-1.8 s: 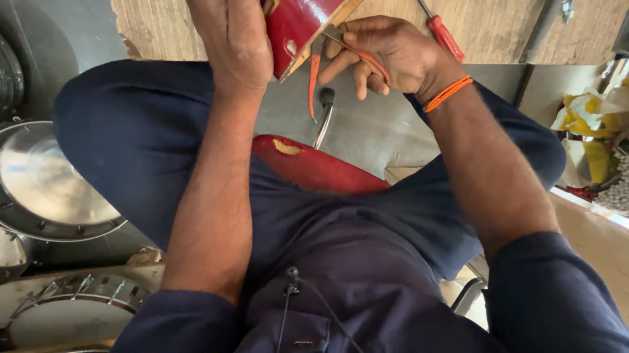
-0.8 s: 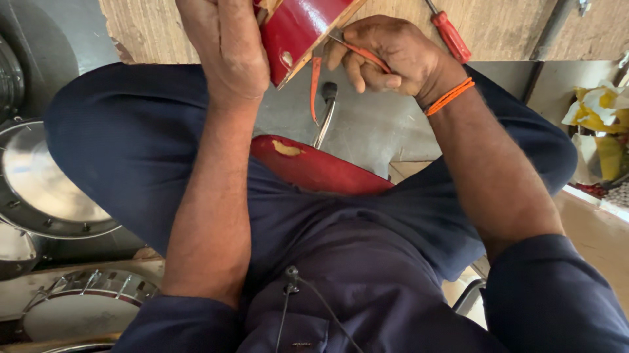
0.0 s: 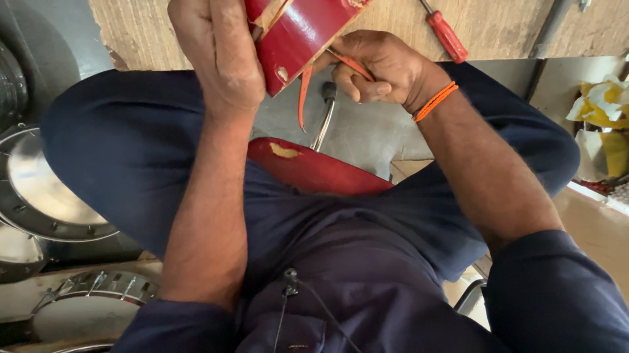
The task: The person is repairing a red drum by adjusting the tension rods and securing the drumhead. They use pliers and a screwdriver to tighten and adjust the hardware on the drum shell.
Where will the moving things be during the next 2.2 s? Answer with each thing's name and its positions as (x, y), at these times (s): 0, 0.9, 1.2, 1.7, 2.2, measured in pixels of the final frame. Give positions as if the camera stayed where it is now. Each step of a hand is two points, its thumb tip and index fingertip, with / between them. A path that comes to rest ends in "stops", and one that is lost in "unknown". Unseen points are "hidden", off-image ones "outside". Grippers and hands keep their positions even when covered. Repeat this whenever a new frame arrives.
red wooden drum shell: (301, 31) (318, 28) (325, 29) (307, 25) (308, 12)
orange-handled pliers: (320, 67) (323, 77) (312, 91) (305, 83) (306, 63)
left hand: outside/(235, 23) outside/(243, 25) outside/(246, 18) outside/(238, 14) outside
right hand: (339, 39)/(313, 76) (339, 35)/(331, 55) (337, 50)/(332, 65) (332, 44)/(334, 67) (335, 33)/(317, 72)

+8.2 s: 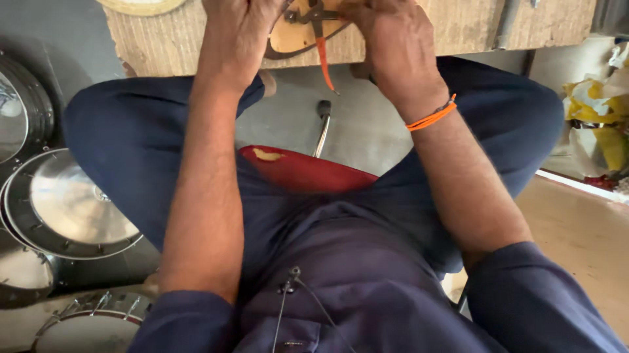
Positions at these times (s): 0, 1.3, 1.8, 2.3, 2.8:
red wooden drum shell: (307, 22) (330, 12) (325, 22) (318, 17) (321, 12)
orange-handled pliers: (322, 27) (326, 56) (323, 61) (316, 57) (307, 124)
left hand: (274, 14)/outside (293, 45)/(300, 43) (287, 47)/(287, 46) (285, 51)/(292, 49) (280, 35)/(286, 38)
right hand: (358, 58)/(345, 13) (360, 51)/(364, 49) (364, 70)/(345, 47) (345, 58)/(337, 48) (333, 69)/(320, 58)

